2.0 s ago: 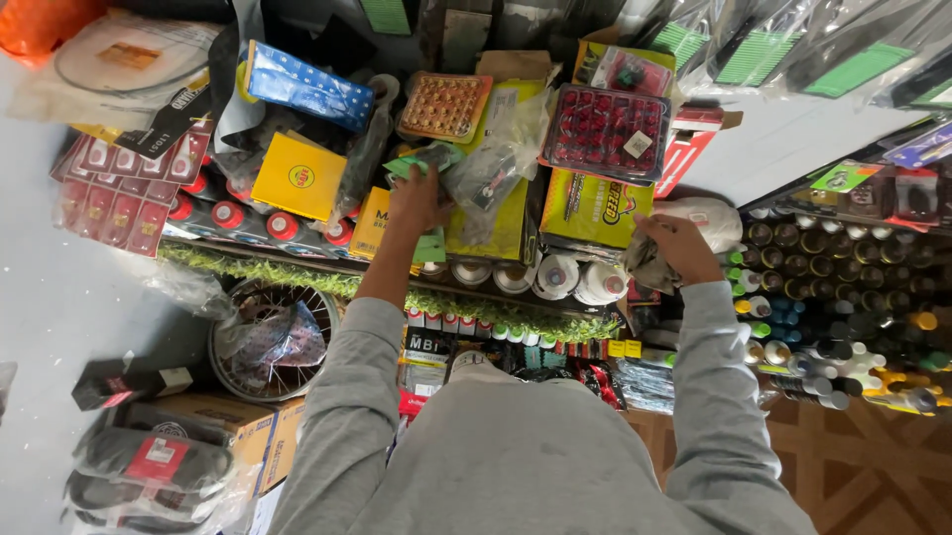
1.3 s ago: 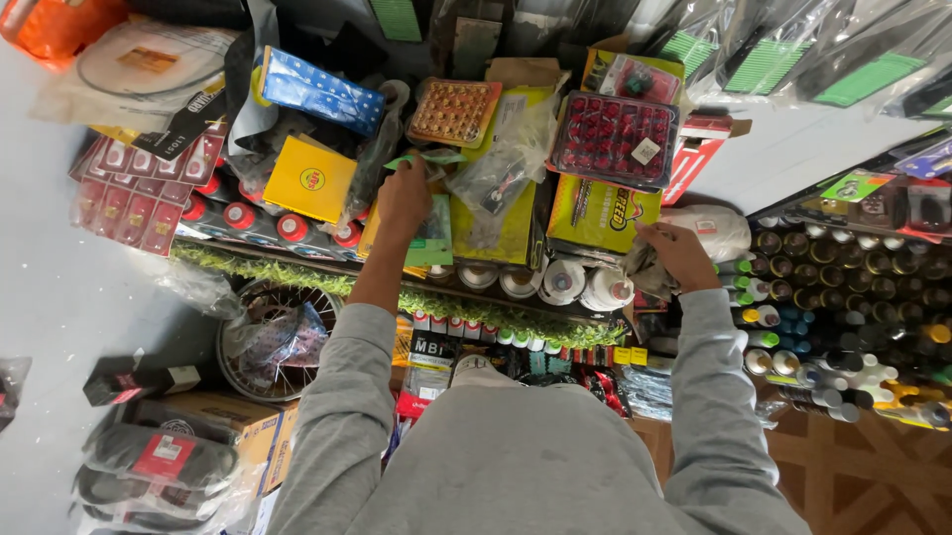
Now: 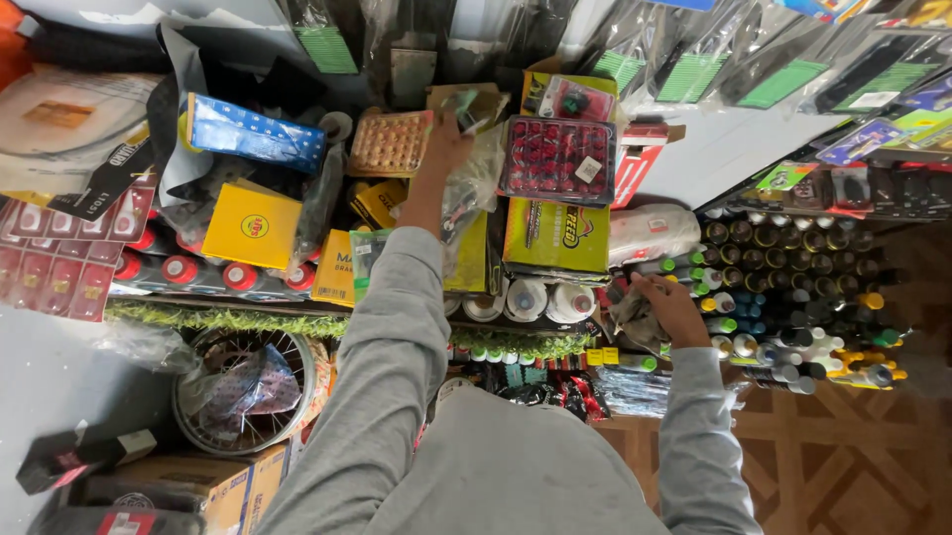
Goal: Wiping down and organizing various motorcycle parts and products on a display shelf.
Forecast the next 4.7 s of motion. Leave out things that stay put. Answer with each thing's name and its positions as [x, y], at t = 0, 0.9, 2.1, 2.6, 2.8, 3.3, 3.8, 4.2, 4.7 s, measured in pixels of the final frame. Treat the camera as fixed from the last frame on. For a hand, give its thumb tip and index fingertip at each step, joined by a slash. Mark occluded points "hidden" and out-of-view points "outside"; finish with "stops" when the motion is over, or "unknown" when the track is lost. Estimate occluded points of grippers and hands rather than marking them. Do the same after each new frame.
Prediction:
grey wiping rag: [635, 317] [634, 319] [610, 313] [576, 343] [574, 355] [563, 371] [563, 356] [567, 355] [570, 370]
stack of yellow packets topped by a green packet: [351, 265] [351, 265] [351, 265] [358, 286] [355, 281] [340, 280] [325, 309] [343, 240] [363, 127]
left hand: [469, 134]/[454, 99] [478, 134]/[457, 131] [369, 298]/[334, 316] [376, 290]/[353, 308] [371, 285]/[358, 301] [358, 287]/[355, 299] [342, 321]/[354, 315] [355, 262]/[368, 255] [368, 135]/[383, 153]
right hand: [634, 279]/[633, 289] [627, 274]/[632, 284] [591, 274]/[595, 275] [554, 311]/[562, 311] [560, 324]/[562, 327] [555, 337]/[561, 338] [552, 323]/[557, 327] [550, 322]/[555, 326] [563, 337]/[566, 338]

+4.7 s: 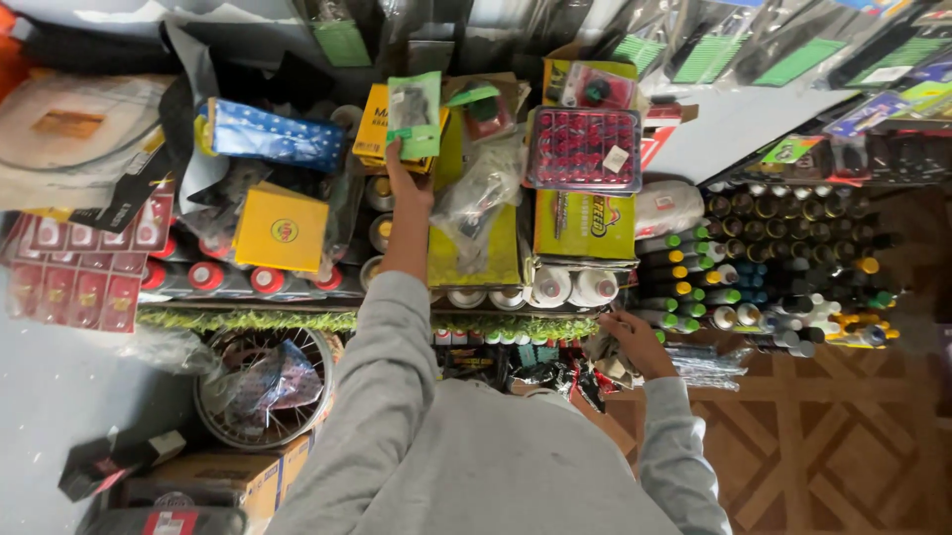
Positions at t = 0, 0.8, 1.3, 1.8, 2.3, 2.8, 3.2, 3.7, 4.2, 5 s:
grey wiping rag: [605, 351] [602, 335] [601, 334] [603, 336] [603, 339] [595, 326] [581, 276] [548, 232] [611, 237] [657, 266]
stack of yellow packets topped by a green packet: [402, 122] [420, 121] [410, 123] [398, 132] [400, 135] [411, 147] [408, 182] [456, 248] [421, 219] [391, 122]
tray of amber bulbs: [401, 149] [401, 149] [401, 149] hidden hidden hidden [382, 137] [470, 171] [557, 176] [614, 184]
left hand: [394, 127]/[405, 144] [410, 133]/[423, 160] [405, 133]/[412, 158] [392, 141]/[397, 162] [391, 147]/[396, 164] [400, 166]/[407, 174] [395, 206]/[401, 208] [441, 254]/[445, 259] [407, 232]/[418, 234] [385, 129]/[397, 147]
right hand: [598, 320]/[598, 321] [593, 309]/[593, 312] [594, 306]/[594, 308] [599, 309]/[600, 311] [594, 307]/[595, 309] [580, 296]/[582, 297] [555, 245]/[558, 243] [520, 198]/[521, 197] [608, 193]/[601, 198] [668, 215]/[661, 213]

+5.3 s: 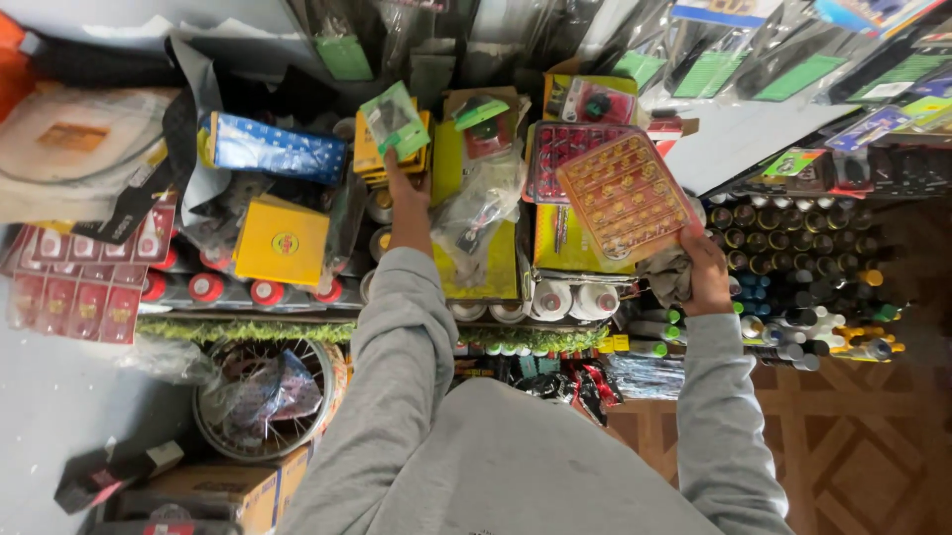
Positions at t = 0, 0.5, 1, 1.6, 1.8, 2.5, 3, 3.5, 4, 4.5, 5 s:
grey wiping rag: [668, 276] [669, 269] [734, 266] [684, 178] [681, 164] [683, 188] [685, 326] [668, 353] [648, 361] [639, 374] [601, 366]
tray of amber bulbs: [628, 196] [632, 188] [663, 208] [598, 158] stops
left hand: [386, 138]/[401, 156] [386, 150]/[391, 172] [373, 181]/[380, 185] [412, 362]/[416, 365] [423, 395]/[424, 395] [432, 321]/[425, 311] [474, 235]/[465, 209] [468, 232]/[460, 206] [455, 234]/[458, 207] [451, 236]/[459, 213] [430, 246]/[445, 220]
right hand: [679, 226]/[675, 226] [684, 226]/[675, 226] [742, 217]/[724, 212] [662, 141]/[659, 149] [660, 133]/[659, 134] [674, 162]/[680, 162] [658, 326]/[679, 319] [629, 333]/[649, 335] [610, 347]/[628, 346] [601, 358]/[616, 357] [585, 340]/[583, 333]

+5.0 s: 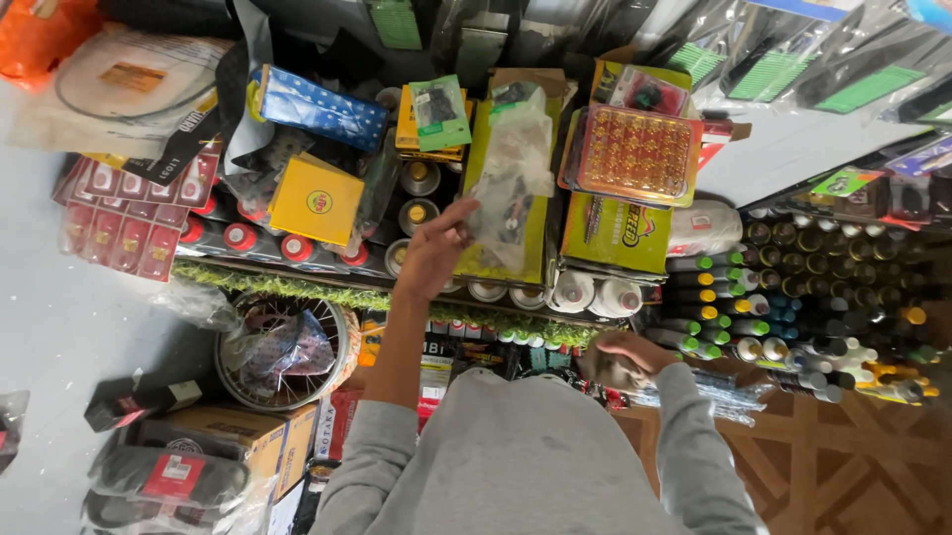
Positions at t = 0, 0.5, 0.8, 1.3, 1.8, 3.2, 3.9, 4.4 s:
grey wiping rag: [610, 369] [554, 273] [548, 310] [542, 278] [545, 275] [547, 286] [589, 266] [586, 277]
clear plastic bag of dark parts: [509, 186] [548, 201] [522, 227] [528, 218] [525, 253] [529, 269] [528, 295] [520, 292]
left hand: [454, 225]/[472, 200] [484, 266]/[506, 241] [493, 266]/[495, 240] [528, 262]/[515, 245] [531, 283]/[505, 268] [507, 281]/[538, 281] [507, 308]/[511, 282] [452, 314]/[476, 268]
right hand: [597, 341]/[596, 333] [531, 263]/[546, 248] [538, 289]/[537, 276] [536, 280]/[547, 244] [558, 277]/[537, 257] [552, 298]/[540, 277] [574, 267]/[582, 234] [581, 252]/[583, 252]

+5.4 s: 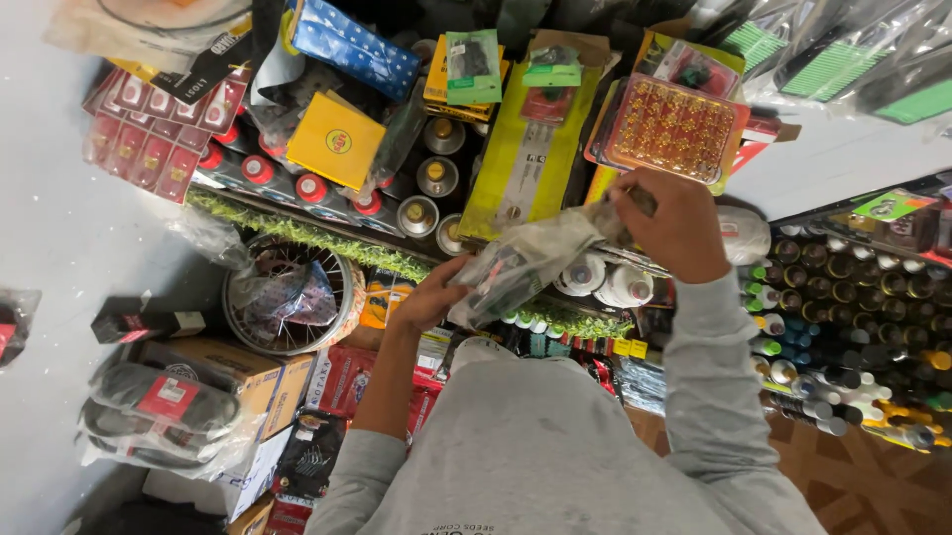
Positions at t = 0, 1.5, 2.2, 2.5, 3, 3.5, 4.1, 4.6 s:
grey wiping rag: [619, 213] [578, 248] [569, 293] [551, 276] [565, 270] [596, 273] [629, 313] [637, 310]
clear plastic bag of dark parts: [528, 263] [530, 234] [582, 213] [539, 228] [561, 282] [574, 300] [521, 104] [564, 53]
left hand: [473, 292]/[482, 260] [494, 267]/[516, 248] [498, 261]/[493, 240] [536, 283]/[530, 255] [557, 321]/[556, 299] [551, 344]/[552, 321] [497, 131]/[482, 119] [545, 68]/[521, 50]
right hand: [614, 209]/[612, 199] [558, 243]/[567, 226] [556, 261]/[582, 243] [531, 295]/[544, 260] [560, 286]/[556, 256] [600, 290]/[591, 261] [622, 320]/[628, 298] [630, 321]/[637, 302]

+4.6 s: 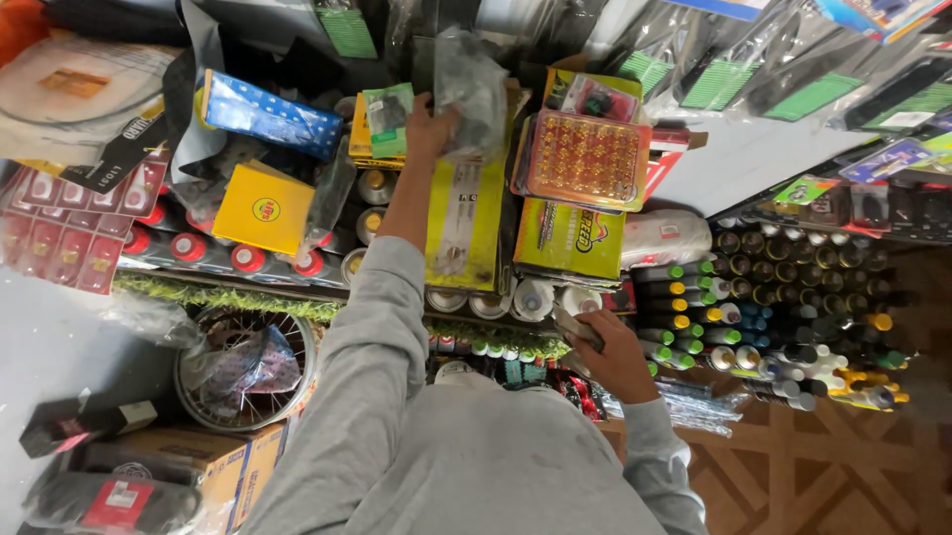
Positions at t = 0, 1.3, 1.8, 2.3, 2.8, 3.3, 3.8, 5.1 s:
grey wiping rag: [577, 330] [564, 322] [558, 326] [559, 328] [557, 327] [556, 320] [550, 318] [518, 336]
spray can with amber cap: [354, 266] [354, 266] [367, 267] [364, 273] [368, 276] [363, 282] [360, 288] [463, 305]
left hand: [458, 111]/[435, 97] [398, 223]/[392, 206] [383, 279]/[363, 260] [374, 282]/[356, 266] [377, 283]/[360, 265] [363, 280]/[355, 271] [364, 284]/[353, 275] [442, 317]/[436, 271]
right hand: [573, 342]/[577, 322] [558, 339]/[562, 315] [553, 344]/[554, 321] [557, 342]/[556, 320] [553, 341]/[553, 319] [551, 336]/[551, 316] [550, 334]/[549, 312] [534, 276]/[501, 278]

